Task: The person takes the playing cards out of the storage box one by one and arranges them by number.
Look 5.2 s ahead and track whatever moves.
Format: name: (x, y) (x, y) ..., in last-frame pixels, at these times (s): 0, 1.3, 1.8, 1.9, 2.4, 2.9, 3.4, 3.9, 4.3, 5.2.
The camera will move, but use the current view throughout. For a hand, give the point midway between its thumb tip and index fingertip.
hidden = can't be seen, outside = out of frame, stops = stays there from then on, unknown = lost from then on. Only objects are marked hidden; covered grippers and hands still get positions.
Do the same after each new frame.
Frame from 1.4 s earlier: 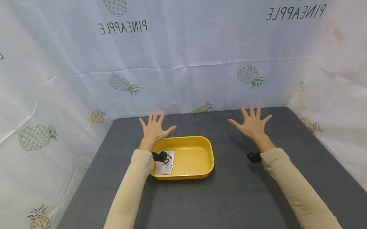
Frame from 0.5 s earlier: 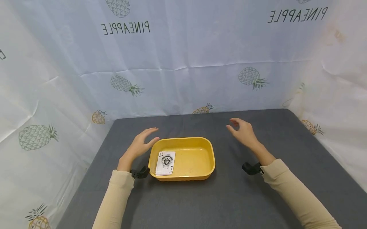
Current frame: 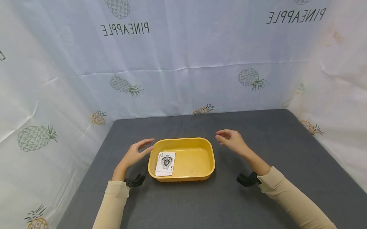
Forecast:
ace of spades playing card: (166, 162) (166, 162) (160, 161) (160, 161) (160, 160) (159, 160) (157, 157) (161, 156) (164, 154) (194, 130)
left hand: (152, 145) (151, 149) (149, 149) (148, 149) (148, 148) (148, 147) (147, 146) (146, 149) stops
right hand: (217, 136) (174, 161) (165, 161) (164, 161) (165, 160) (167, 157) (162, 158) (164, 156) (169, 152) (201, 128)

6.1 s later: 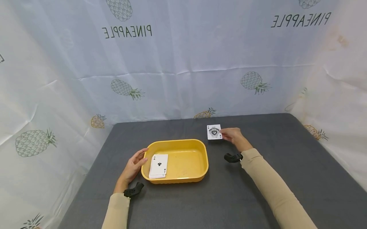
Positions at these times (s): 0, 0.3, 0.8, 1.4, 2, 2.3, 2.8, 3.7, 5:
right hand: (222, 132) (224, 132) (224, 130) (226, 130) (222, 130) (214, 133) (201, 138) (178, 163) (164, 167)

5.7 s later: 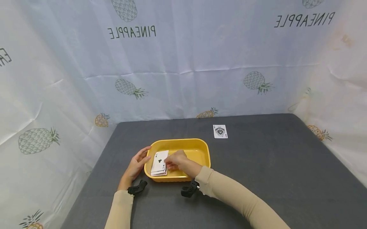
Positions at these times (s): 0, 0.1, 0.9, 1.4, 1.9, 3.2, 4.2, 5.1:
ace of clubs playing card: (160, 161) (160, 161) (160, 161) (160, 162) (163, 160) (183, 139) (216, 121) (236, 126)
right hand: (164, 163) (164, 163) (164, 165) (165, 164) (168, 163) (191, 139) (224, 122) (244, 128)

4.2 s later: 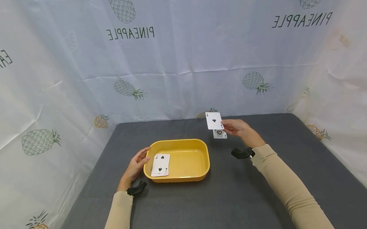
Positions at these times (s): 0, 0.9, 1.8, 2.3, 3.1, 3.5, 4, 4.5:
ace of clubs playing card: (214, 121) (234, 126) (238, 130) stops
right hand: (222, 122) (243, 128) (248, 130) (251, 131) (234, 129) (225, 131) (213, 135) (197, 145)

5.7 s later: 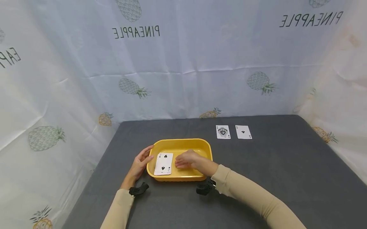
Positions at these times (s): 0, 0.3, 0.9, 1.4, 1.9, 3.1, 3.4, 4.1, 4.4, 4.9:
two of spades playing card: (165, 162) (165, 162) (163, 162) (162, 161) (164, 163) (178, 151) (187, 149) (216, 143) (224, 145) (227, 151)
right hand: (175, 162) (173, 161) (168, 162) (167, 163) (169, 164) (185, 154) (195, 150) (224, 146) (231, 149) (233, 154)

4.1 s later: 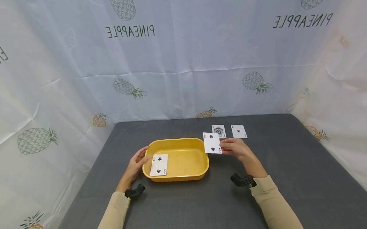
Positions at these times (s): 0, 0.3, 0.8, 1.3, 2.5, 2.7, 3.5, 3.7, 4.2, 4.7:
two of spades playing card: (212, 142) (220, 145) (223, 150) stops
right hand: (220, 145) (227, 148) (229, 153) (230, 155) (227, 148) (219, 148) (183, 160) (176, 163) (168, 167) (165, 167)

